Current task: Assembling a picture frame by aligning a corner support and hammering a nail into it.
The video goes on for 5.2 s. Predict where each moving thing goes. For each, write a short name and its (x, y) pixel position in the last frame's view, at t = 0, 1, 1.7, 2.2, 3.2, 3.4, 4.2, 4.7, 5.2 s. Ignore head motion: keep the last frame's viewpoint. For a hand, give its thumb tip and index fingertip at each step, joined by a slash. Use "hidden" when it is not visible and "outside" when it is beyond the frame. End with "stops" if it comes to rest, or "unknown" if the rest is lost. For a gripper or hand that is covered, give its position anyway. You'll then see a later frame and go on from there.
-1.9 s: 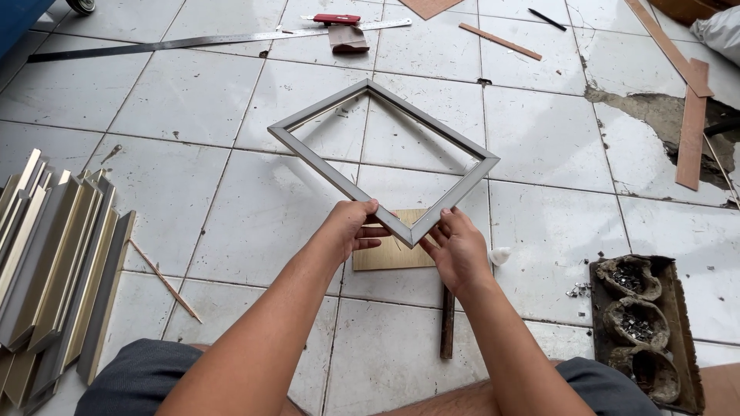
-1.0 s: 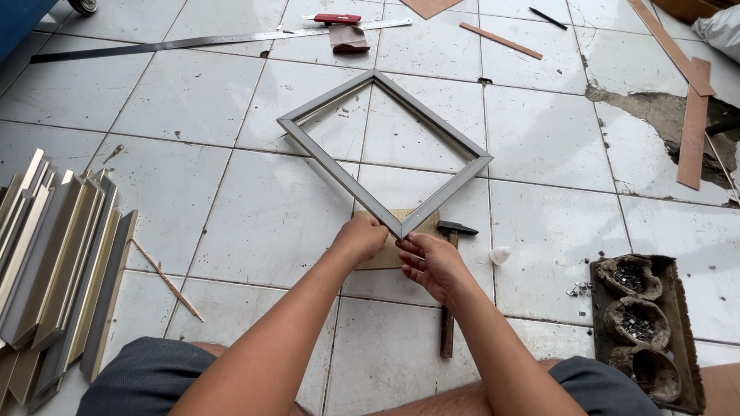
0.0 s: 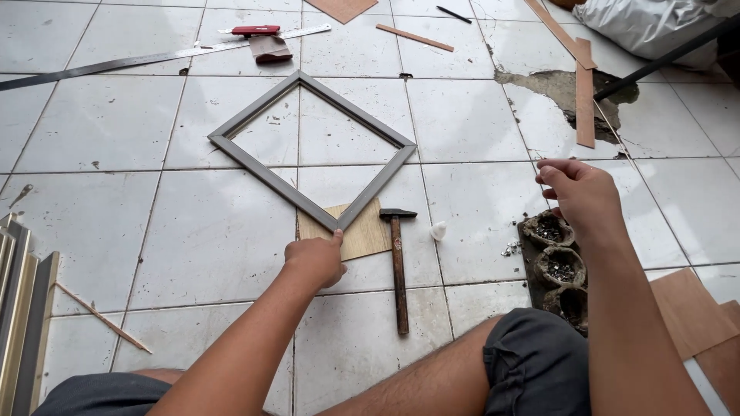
wooden-handled hammer: (399, 268) (399, 268) (399, 268) (399, 268) (399, 268) (399, 268) (399, 268) (406, 266) (355, 241)
small metal V-nail: hidden hidden (359, 173) (336, 198) (329, 219) (332, 221) stops
left hand: (342, 265)/(337, 235) (339, 268)/(335, 237) (341, 266)/(337, 239) (322, 262)/(337, 237) (327, 253)/(324, 247) (325, 254)/(321, 252) (320, 265)/(329, 243) (321, 268)/(338, 239) (321, 268)/(335, 239)
right hand: (545, 172)/(537, 169) (517, 242)/(513, 242) (361, 174)/(356, 171) (334, 201)/(335, 192) (339, 223)/(323, 210) (339, 224)/(328, 194) (347, 219)/(344, 189) (394, 263)/(405, 249) (361, 256)/(355, 222)

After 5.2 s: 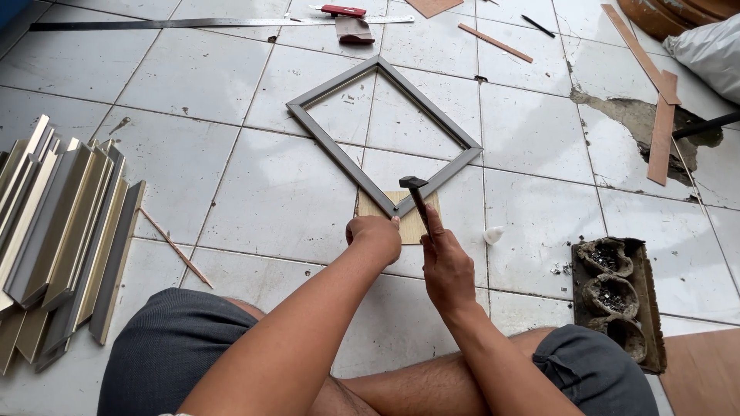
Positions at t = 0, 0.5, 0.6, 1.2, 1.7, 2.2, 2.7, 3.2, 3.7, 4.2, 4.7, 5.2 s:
wooden-handled hammer: (427, 223) (419, 238) (420, 236) (418, 237) (438, 262) stops
small metal V-nail: hidden hidden hidden hidden hidden hidden hidden (569, 232) (519, 273) (464, 222) (397, 208) (392, 211)
left hand: (377, 245)/(392, 222) (379, 247)/(391, 225) (379, 246)/(391, 224) (382, 249)/(390, 225) (383, 249)/(392, 223) (393, 253)/(394, 228) (395, 253)/(392, 229) (409, 253)/(400, 225) (380, 294)/(382, 260) (397, 262)/(398, 245) (397, 269)/(393, 246) (396, 273)/(390, 251)
right hand: (427, 239)/(429, 206) (422, 254)/(414, 219) (421, 251)/(415, 219) (420, 254)/(416, 223) (465, 241)/(474, 232) (593, 247)/(589, 244) (568, 249)/(567, 251) (577, 241)/(578, 235) (526, 281)/(522, 271) (469, 229)/(468, 223) (402, 212)/(396, 206) (398, 213)/(392, 208)

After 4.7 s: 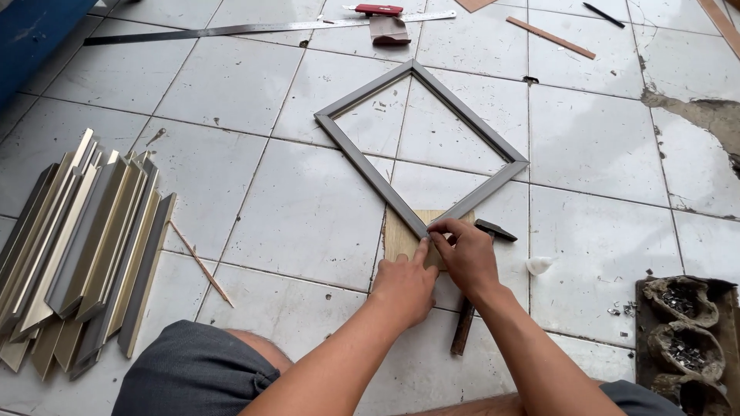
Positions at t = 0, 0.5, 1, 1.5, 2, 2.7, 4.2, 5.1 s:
wooden-handled hammer: (472, 291) (472, 291) (472, 291) (480, 288) (456, 273) (452, 267) (466, 283) (480, 300)
left hand: (427, 299)/(424, 271) (427, 302)/(420, 276) (426, 304)/(420, 276) (426, 305)/(412, 283) (438, 320)/(411, 289) (439, 322)/(411, 286) (439, 328)/(413, 287) (407, 219)/(391, 223)
right hand: (435, 237)/(429, 230) (432, 237)/(425, 230) (430, 239)/(424, 230) (474, 277)/(501, 251) (453, 286)/(451, 245) (447, 272)/(447, 239) (459, 276)/(467, 254) (421, 234)/(425, 205)

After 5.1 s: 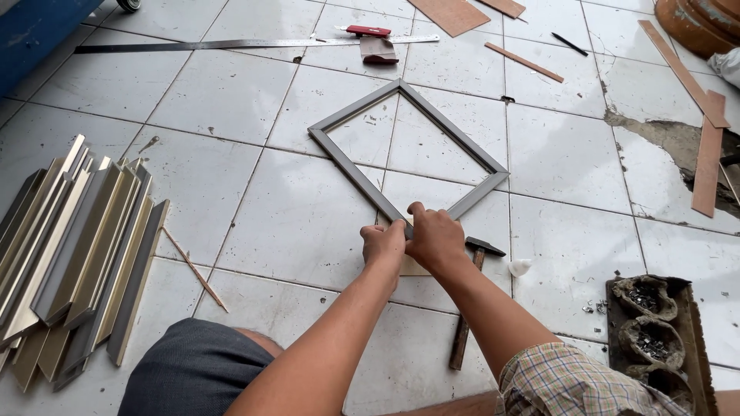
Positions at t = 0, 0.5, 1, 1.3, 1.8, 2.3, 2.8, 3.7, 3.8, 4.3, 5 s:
gray picture frame: (408, 156) (417, 128) (485, 135) (470, 127) (440, 158) (431, 164) (431, 168) (428, 172) (429, 171) (427, 168) (422, 164)
small metal V-nail: hidden hidden hidden hidden hidden hidden hidden hidden hidden (480, 214) (415, 239)
left hand: (399, 226)/(383, 230) (413, 191)/(418, 199) (389, 173)/(403, 196) (337, 178)/(376, 180) (398, 271)/(405, 249) (390, 278)/(397, 255) (409, 279)/(416, 250) (413, 282)/(412, 259) (413, 282)/(412, 259) (415, 285)/(414, 259) (401, 283)/(410, 254)
right hand: (412, 241)/(415, 213) (467, 220)/(477, 202) (574, 208)/(564, 225) (544, 211)/(535, 224) (442, 231)/(431, 230) (430, 251)/(428, 251) (612, 206)/(594, 201) (590, 302)/(589, 302) (593, 299)/(588, 300) (486, 219)/(488, 213) (422, 243)/(416, 236)

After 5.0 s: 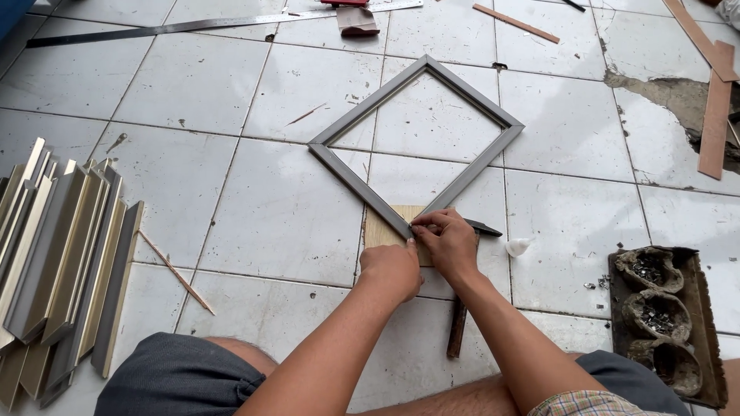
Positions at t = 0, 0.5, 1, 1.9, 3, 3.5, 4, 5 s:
right hand: (420, 230)/(413, 223) (418, 230)/(414, 221) (462, 283)/(489, 261) (410, 232)/(409, 230) (414, 234)/(409, 228) (414, 236)/(410, 229) (415, 236)/(412, 227) (460, 290)/(483, 269)

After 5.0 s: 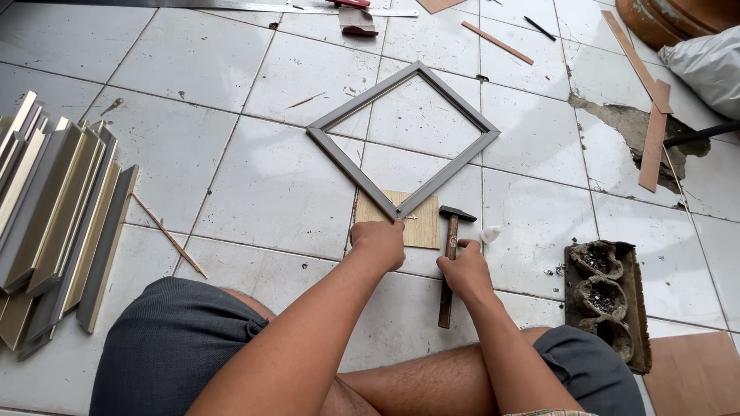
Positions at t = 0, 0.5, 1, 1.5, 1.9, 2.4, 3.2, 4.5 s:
wooden-handled hammer: (449, 265) (435, 254) (430, 254) (429, 254) (431, 253) (434, 246) (436, 244) (423, 233)
left hand: (387, 246)/(396, 224) (385, 249)/(395, 223) (381, 250)/(395, 221) (381, 251)/(395, 219) (380, 251)/(394, 219) (391, 206)/(395, 197) (393, 208)/(397, 205) (390, 247)/(394, 227)
right hand: (442, 262)/(462, 246) (430, 249)/(430, 238) (424, 250)/(422, 241) (424, 251)/(421, 241) (425, 246)/(426, 235) (429, 241)/(432, 230) (432, 238)/(432, 229) (426, 248)/(421, 212)

